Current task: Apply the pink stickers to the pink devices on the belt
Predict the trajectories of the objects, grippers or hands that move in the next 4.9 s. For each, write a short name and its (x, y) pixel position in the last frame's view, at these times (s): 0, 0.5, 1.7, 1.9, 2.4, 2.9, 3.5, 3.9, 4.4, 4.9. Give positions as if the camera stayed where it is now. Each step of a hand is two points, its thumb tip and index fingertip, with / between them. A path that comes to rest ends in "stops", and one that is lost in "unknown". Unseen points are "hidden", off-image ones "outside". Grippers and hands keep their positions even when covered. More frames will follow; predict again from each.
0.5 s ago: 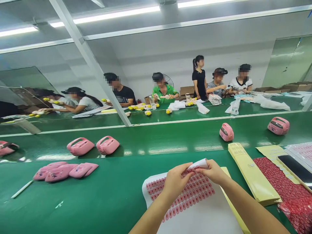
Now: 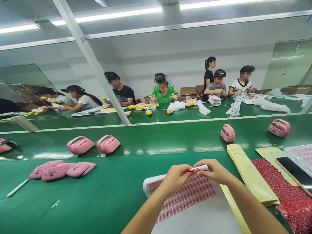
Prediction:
sheet of pink stickers: (189, 204) (189, 202) (191, 202) (191, 203) (191, 203) (192, 201) (199, 199) (197, 192) (198, 187) (200, 194)
left hand: (192, 171)/(196, 176) (188, 169)/(188, 175) (195, 171)/(195, 176) (200, 170)/(199, 176) (194, 173)/(196, 177) (191, 170)/(188, 176) (186, 171)/(187, 175) (183, 174)/(187, 167) (181, 167)/(183, 158) (186, 163)/(186, 164)
right hand: (197, 173)/(194, 167) (199, 162)/(200, 166) (199, 165)/(200, 172) (199, 169)/(199, 171) (202, 165)/(203, 169) (205, 160)/(211, 166) (211, 150)/(218, 159) (212, 149)/(217, 157) (217, 148)/(221, 156) (220, 147)/(225, 156)

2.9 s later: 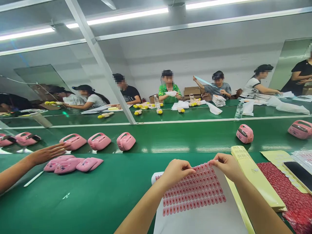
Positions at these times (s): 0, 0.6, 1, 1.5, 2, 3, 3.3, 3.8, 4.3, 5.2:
sheet of pink stickers: (195, 201) (202, 200) (200, 193) (202, 187) (204, 195) (206, 196) (206, 195) (207, 195) (202, 200) (207, 206)
left hand: (195, 170)/(192, 176) (189, 171)/(190, 175) (186, 174)/(191, 167) (185, 167)/(187, 158) (190, 163)/(190, 164) (188, 167)/(188, 168) (188, 165)/(180, 173) (184, 167)/(175, 173) (186, 171)/(176, 175) (186, 172)/(185, 174)
right hand: (209, 161)/(215, 167) (215, 151)/(222, 160) (216, 150)/(222, 158) (222, 149)/(225, 158) (225, 148)/(229, 157) (225, 147)/(229, 155) (225, 146)/(230, 154) (227, 145)/(231, 153) (216, 149)/(217, 149) (189, 169)/(187, 167)

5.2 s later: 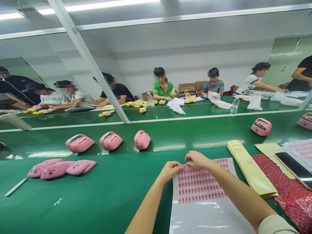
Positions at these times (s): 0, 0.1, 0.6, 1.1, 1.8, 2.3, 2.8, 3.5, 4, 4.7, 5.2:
sheet of pink stickers: (206, 198) (206, 199) (204, 200) (202, 200) (197, 198) (202, 197) (203, 197) (202, 196) (201, 195) (201, 193) (205, 189)
left hand: (185, 168)/(184, 170) (185, 168)/(184, 170) (187, 168)/(186, 170) (189, 168)/(183, 173) (184, 170)/(189, 168) (185, 168)/(183, 166) (191, 176)/(194, 169) (192, 177)/(195, 169) (192, 178)/(195, 169) (193, 176)/(195, 179) (191, 179)/(191, 174)
right hand: (187, 165)/(185, 164) (187, 165)/(186, 165) (188, 161)/(187, 164) (190, 163)/(190, 166) (189, 165)/(189, 167) (193, 163)/(192, 165) (192, 165)/(191, 167) (193, 165)/(193, 167) (189, 161)/(188, 163) (192, 167)/(191, 171) (189, 169)/(189, 170)

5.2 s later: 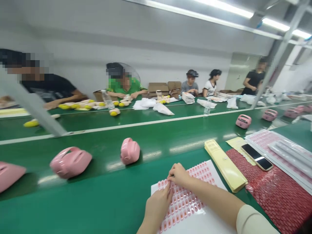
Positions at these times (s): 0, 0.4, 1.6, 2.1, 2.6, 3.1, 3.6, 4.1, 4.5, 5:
sheet of pink stickers: (188, 205) (188, 196) (189, 185) (187, 181) (199, 206) stops
pink device with handle: (130, 151) (130, 151) (130, 151) (130, 151) (141, 148) (166, 154) (163, 181) (155, 186) (159, 189) (172, 186)
right hand: (168, 180)/(168, 180) (173, 177)/(171, 164) (188, 166)/(194, 156) (189, 165)/(196, 155) (189, 164)/(196, 155) (182, 157)/(180, 148) (185, 163)/(178, 164) (226, 158)/(225, 160) (224, 156)/(225, 159) (186, 177)/(189, 179)

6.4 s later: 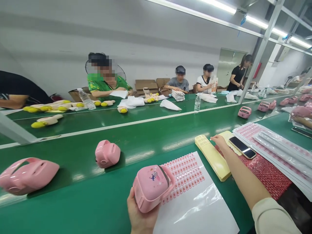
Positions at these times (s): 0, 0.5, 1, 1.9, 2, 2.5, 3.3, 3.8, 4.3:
pink device with handle: (153, 187) (143, 190) (148, 185) (147, 184) (147, 185) (145, 186) (151, 186) (151, 184) (148, 184)
left hand: (136, 186)/(138, 176) (124, 192)/(139, 175) (125, 194)/(143, 175) (134, 190)/(145, 173) (135, 190)/(147, 172) (134, 191)/(145, 175) (136, 191)/(146, 174) (136, 190)/(149, 172) (129, 191)/(140, 176)
right hand: (210, 137)/(212, 139) (196, 149)/(194, 146) (177, 159)/(179, 161) (157, 177)/(157, 181) (157, 179)/(154, 180) (156, 180)/(152, 172) (174, 166)/(165, 166) (195, 153)/(193, 155) (192, 156)/(191, 157)

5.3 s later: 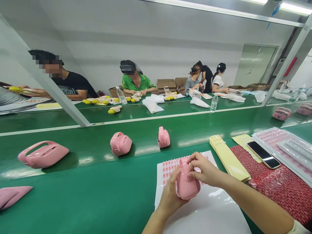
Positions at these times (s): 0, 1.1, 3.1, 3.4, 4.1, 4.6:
pink device with handle: (187, 181) (186, 181) hidden (169, 178) stops
right hand: (188, 176)/(189, 177) (185, 173)/(183, 158) (189, 166)/(189, 164) (225, 144)/(223, 144) (224, 143)/(224, 145) (221, 138)/(224, 141)

